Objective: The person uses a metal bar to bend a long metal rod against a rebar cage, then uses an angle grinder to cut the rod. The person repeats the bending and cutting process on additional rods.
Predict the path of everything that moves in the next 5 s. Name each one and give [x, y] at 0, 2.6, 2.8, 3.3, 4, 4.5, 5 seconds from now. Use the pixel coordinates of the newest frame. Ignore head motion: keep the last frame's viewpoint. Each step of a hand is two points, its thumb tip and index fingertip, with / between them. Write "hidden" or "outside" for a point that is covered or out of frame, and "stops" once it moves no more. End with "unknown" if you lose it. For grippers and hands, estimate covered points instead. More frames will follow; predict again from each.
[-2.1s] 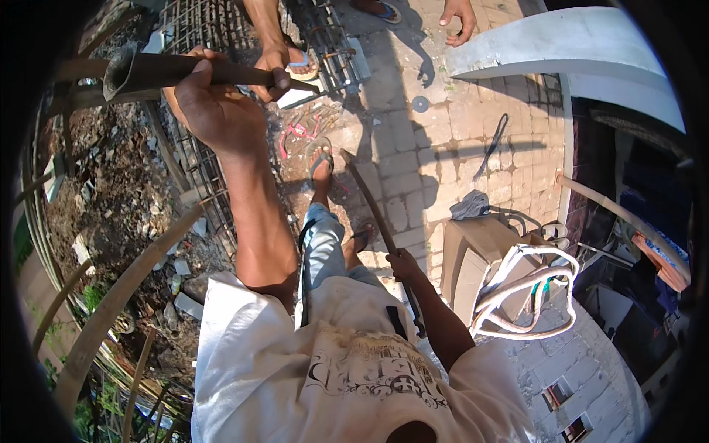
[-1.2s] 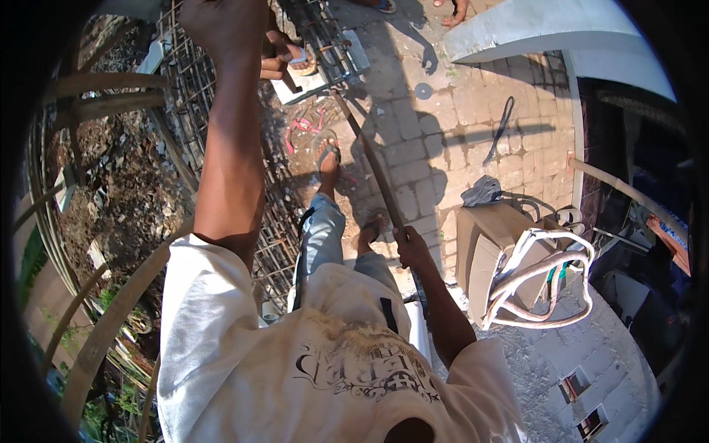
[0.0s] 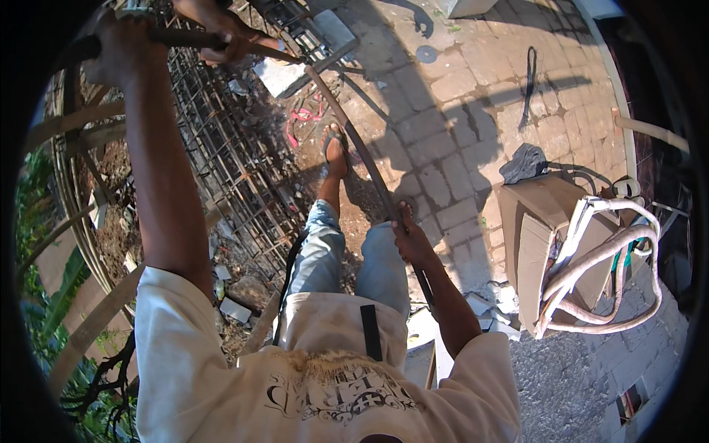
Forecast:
metal pipe with flared end: [194, 39] [210, 54] [210, 54] [210, 54] [210, 54] [201, 42] [191, 62]
hooked rebar bending bar with blue label: [377, 179] [377, 167] [385, 168] [384, 158] [401, 165] [409, 173] [398, 166]
left hand: [103, 26]/[118, 19] [414, 193]/[411, 203] [416, 187]/[413, 195] [422, 182]/[419, 190] [423, 172]/[422, 185] unknown
right hand: [393, 224]/[395, 221] [431, 254]/[434, 250] [466, 251]/[455, 250] [471, 236]/[463, 242] [473, 256]/[457, 243] [466, 256]/[456, 247] [459, 259]/[461, 258]

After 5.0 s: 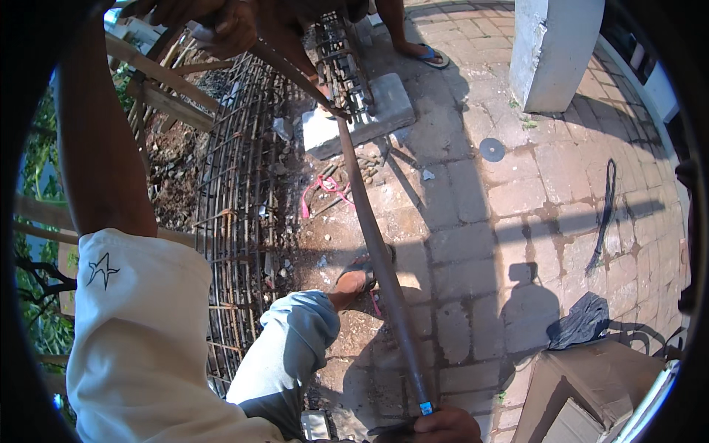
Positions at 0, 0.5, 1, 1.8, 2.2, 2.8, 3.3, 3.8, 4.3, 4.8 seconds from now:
metal pipe with flared end: [177, 19] [142, 29] outside hidden outside outside outside outside outside outside
hooked rebar bending bar with blue label: [382, 266] [248, 76] outside hidden hidden outside outside outside outside outside

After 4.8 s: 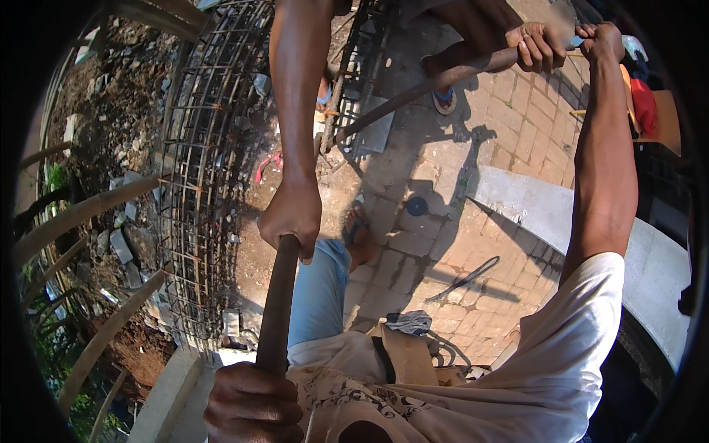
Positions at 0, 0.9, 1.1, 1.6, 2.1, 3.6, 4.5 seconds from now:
metal pipe with flared end: [280, 288] [217, 308] [215, 292] [224, 238] [193, 211] [234, 232] [267, 314]
hooked rebar bending bar with blue label: [471, 69] [578, 361] outside outside [455, 424] [422, 346] [441, 409]
left hand: outside [190, 411]/[202, 395] [155, 339]/[170, 352] [168, 168]/[183, 210] [137, 131]/[148, 182] [177, 172]/[176, 211] [246, 324]/[197, 306]

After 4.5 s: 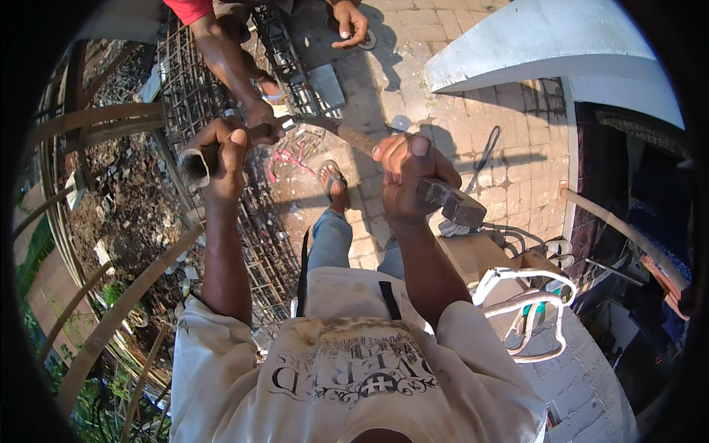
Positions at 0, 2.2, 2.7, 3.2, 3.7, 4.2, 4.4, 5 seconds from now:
metal pipe with flared end: [253, 134] [253, 170] [247, 188] [230, 154] [180, 146] [162, 157] [175, 169] [228, 243]
hooked rebar bending bar with blue label: [371, 147] hidden [297, 36] [459, 156] [404, 172] [400, 168] [409, 170] [412, 218]
left hand: [242, 130]/[229, 154] [275, 231]/[275, 241] [251, 229]/[257, 236] [190, 176]/[197, 187] [135, 147]/[149, 165] [166, 135]/[174, 150] [177, 146]/[188, 156] [197, 249]/[204, 248]

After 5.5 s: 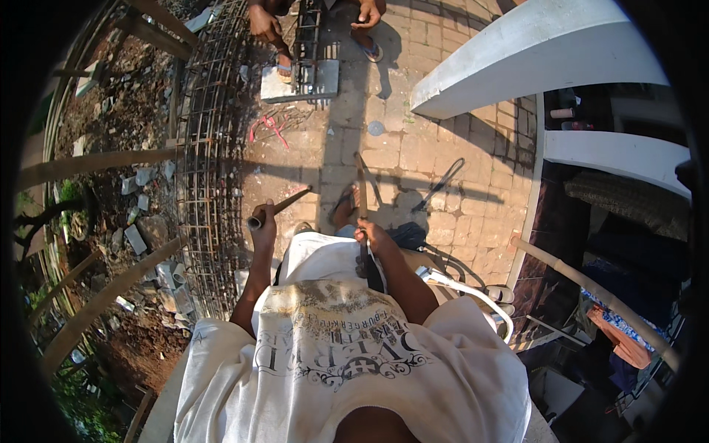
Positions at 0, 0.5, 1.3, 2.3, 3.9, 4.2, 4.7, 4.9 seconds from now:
metal pipe with flared end: [280, 206] [278, 250] [255, 270] [245, 256] outside hidden hidden outside
hooked rebar bending bar with blue label: [362, 205] [358, 240] [338, 284] [354, 284] hidden hidden hidden hidden
left hand: [268, 204]/[269, 209] [266, 264]/[275, 252] [268, 305]/[267, 315] [247, 292]/[250, 297] [420, 27]/[411, 32] [401, 14]/[401, 20] outside outside
right hand: [358, 216]/[357, 223] [361, 255]/[369, 260] [361, 316]/[369, 319] [363, 305]/[374, 308] outside unknown

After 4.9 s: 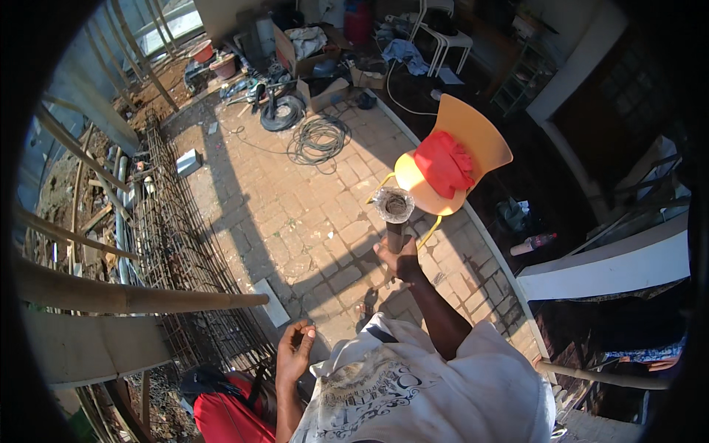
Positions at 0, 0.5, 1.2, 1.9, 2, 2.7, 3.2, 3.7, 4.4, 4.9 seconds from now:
metal pipe with flared end: [395, 233] [300, 78] [211, 55] [168, 82] [166, 72] [130, 53] [121, 54] [164, 43] [171, 70] [173, 76]
left hand: [313, 331]/[307, 323] [234, 201]/[238, 197] [216, 92]/[214, 99] [171, 87]/[174, 92] [167, 75]/[171, 81] [132, 52]/[139, 52] [127, 52]/[133, 54] [155, 47]/[151, 53] [162, 70]/[160, 74] [165, 76]/[163, 81]
right hand: [376, 240]/[381, 247] [296, 65]/[301, 72] [198, 50]/[201, 55] [229, 64]/[231, 66] [228, 67]/[230, 69] [200, 37]/[200, 39] [180, 52]/[180, 54] [172, 56]/[172, 58] [181, 66]/[185, 64] [187, 65]/[190, 64]

